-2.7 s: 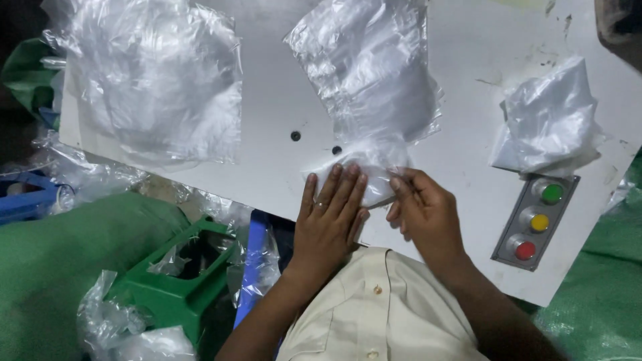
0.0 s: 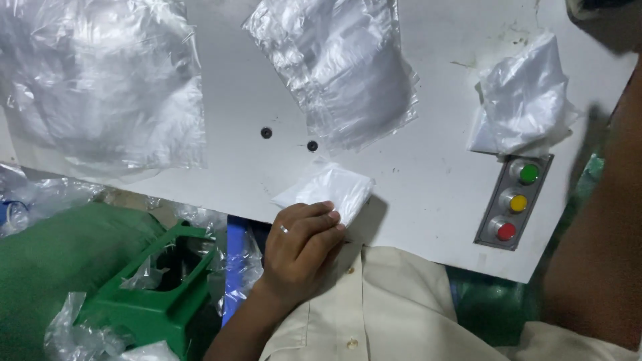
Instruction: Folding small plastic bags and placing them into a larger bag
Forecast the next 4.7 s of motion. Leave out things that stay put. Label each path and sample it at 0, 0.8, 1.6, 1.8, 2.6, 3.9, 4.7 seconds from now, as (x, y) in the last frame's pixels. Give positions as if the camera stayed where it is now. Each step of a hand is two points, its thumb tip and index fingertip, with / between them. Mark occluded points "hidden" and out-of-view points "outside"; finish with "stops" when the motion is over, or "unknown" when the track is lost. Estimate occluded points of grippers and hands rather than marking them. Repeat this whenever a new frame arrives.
folded plastic bag packet: (329, 197) (391, 203) (525, 104) stops
bunch of small clear plastic bags: (339, 65) (339, 65) (339, 65) (339, 65) (372, 244) (396, 193) (402, 206)
clear plastic outer bag: hidden hidden hidden hidden hidden (167, 117) (225, 153)
left hand: (347, 236)/(341, 231) (372, 212)/(360, 198) (297, 100)/(289, 103) (302, 64)/(257, 54) (340, 257)/(353, 261) (142, 145)/(157, 153) (209, 161)/(203, 165)
right hand: (601, 122)/(627, 105) (386, 200)/(413, 165) (537, 99)/(605, 54) (461, 94)/(497, 44) (398, 255)/(390, 245) (385, 201)/(389, 174) (384, 222)/(394, 193)

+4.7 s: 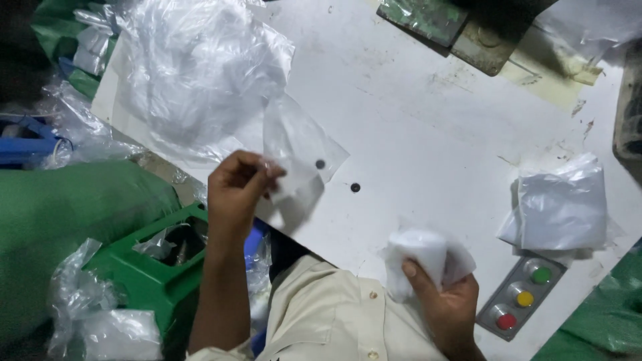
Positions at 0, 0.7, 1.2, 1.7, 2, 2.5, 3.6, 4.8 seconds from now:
bunch of small clear plastic bags: (426, 261) (367, 214) (418, 215) (419, 205) (412, 203) (404, 243) (429, 192) (534, 235)
clear plastic outer bag: (293, 170) (358, 196) (412, 208) (414, 203) (414, 198) (404, 243) (430, 192) (535, 235)
left hand: (278, 173)/(272, 175) (403, 213)/(396, 224) (465, 262)/(461, 251) (421, 242)/(430, 200) (413, 199)/(420, 171) (413, 227)/(400, 213) (423, 220)/(424, 221) (496, 205)/(500, 196)
right hand: (406, 271)/(421, 247) (391, 257)/(386, 239) (426, 257)/(419, 249) (432, 226)/(440, 215) (422, 214)/(439, 188) (407, 245)/(421, 219) outside (533, 234)/(542, 219)

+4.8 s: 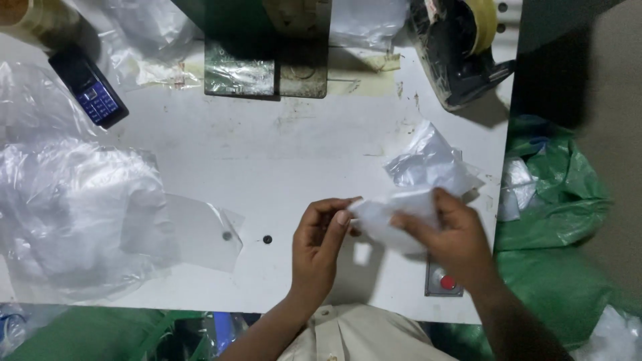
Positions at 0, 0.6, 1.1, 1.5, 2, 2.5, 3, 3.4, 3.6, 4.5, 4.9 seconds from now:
folded plastic bag packet: (429, 165) (393, 219) (356, 268) (589, 220) hidden hidden hidden hidden hidden hidden hidden
bunch of small clear plastic bags: (396, 221) (396, 230) (367, 279) (591, 230) hidden hidden hidden hidden hidden hidden hidden
stack of folded plastic packets: hidden (396, 209) (372, 261) (597, 215) hidden hidden hidden hidden hidden hidden hidden
bunch of small clear plastic bags: (368, 22) (368, 22) (368, 22) (368, 22) (368, 22) outside (447, 170) (403, 226) (359, 309) (358, 285) (365, 270)
bunch of small clear plastic bags: (150, 28) (150, 28) (150, 28) (150, 28) (150, 28) outside (322, 207) (318, 178) (321, 189) stops
left hand: (346, 219)/(351, 206) (376, 226)/(357, 182) (361, 252)/(366, 232) (324, 230)/(323, 212) (123, 75)/(135, 92) (165, 1)/(153, 1) (304, 195)/(305, 169) (329, 226)/(274, 186) (339, 335)/(328, 325) (311, 308)/(313, 294) (215, 253)/(216, 261)
right hand: (400, 218)/(408, 197) (374, 233)/(399, 175) (382, 263)/(378, 238) (589, 231)/(601, 225) (428, 94)/(430, 78) outside (464, 184)/(496, 167) (421, 315)/(425, 279) (381, 340)/(372, 325) (343, 307)/(344, 285) (350, 289)/(356, 260)

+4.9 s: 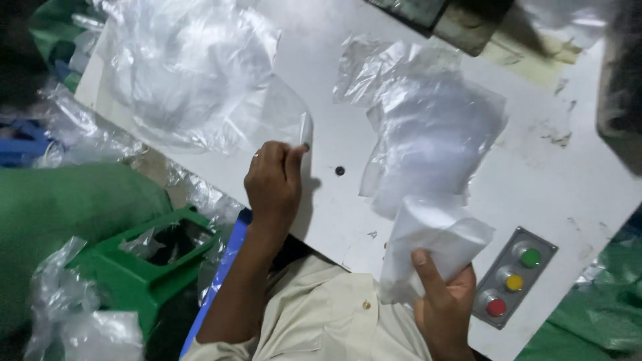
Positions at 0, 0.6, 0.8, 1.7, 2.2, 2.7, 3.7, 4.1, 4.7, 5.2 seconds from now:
clear plastic outer bag: (284, 120) (341, 219) (347, 205) (355, 181) (339, 209) (343, 221) (347, 224) (331, 189) (382, 247) outside
bunch of small clear plastic bags: (433, 246) (386, 242) (360, 239) (360, 181) (339, 219) (344, 222) (349, 225) (333, 190) (388, 250) outside
left hand: (301, 151)/(295, 161) (346, 201)/(352, 214) (365, 212)/(360, 228) (347, 212)/(352, 184) (330, 202)/(327, 180) (336, 229)/(329, 214) (325, 221)/(323, 219) (308, 200)/(315, 193) (368, 237)/(358, 233) (380, 185)/(378, 181)
right hand: (417, 253)/(430, 230) (387, 244)/(396, 232) (376, 266)/(371, 231) (403, 203)/(399, 185) (355, 212)/(350, 181) (345, 244)/(356, 202) outside outside (427, 258)/(445, 244) (637, 320)/outside

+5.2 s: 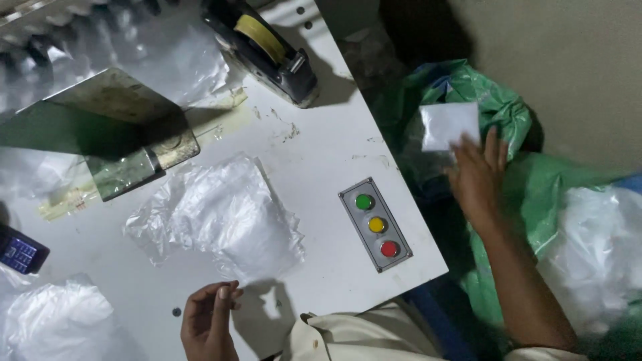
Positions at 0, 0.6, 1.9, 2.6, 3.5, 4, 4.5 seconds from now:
bunch of small clear plastic bags: (233, 216) (224, 231) (279, 302) (292, 279) (278, 313) (245, 307) (261, 269)
clear plastic outer bag: hidden hidden hidden (77, 352) (209, 338) (201, 327) (242, 284)
left hand: (224, 291)/(223, 288) (202, 236)/(184, 248) (237, 349)/(240, 343) outside (208, 328)/(220, 337) (210, 330)/(212, 330) (253, 309)/(234, 291)
right hand: (454, 164)/(450, 144) (248, 263)/(253, 216) (276, 343)/(276, 280) (263, 310)/(271, 276) (291, 328)/(265, 312) (252, 338)/(259, 316) (271, 271)/(271, 257)

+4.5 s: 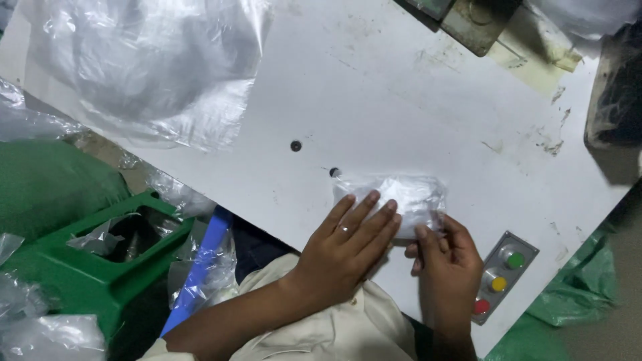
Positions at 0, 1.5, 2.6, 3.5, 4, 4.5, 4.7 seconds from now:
bunch of small clear plastic bags: (396, 204) (363, 224) (377, 205) (411, 219) (403, 234) (548, 263) (595, 272)
clear plastic outer bag: (389, 204) (363, 224) (377, 205) (411, 219) (403, 234) (548, 263) (595, 272)
left hand: (386, 238)/(394, 209) (352, 206)/(360, 204) (365, 241)/(365, 236) (406, 252)/(406, 253) (388, 225)/(395, 204) outside outside
right hand: (426, 226)/(429, 213) (362, 265)/(367, 236) outside (422, 240)/(420, 256) (406, 231)/(433, 220) (597, 290)/(617, 294) (596, 290)/(611, 293)

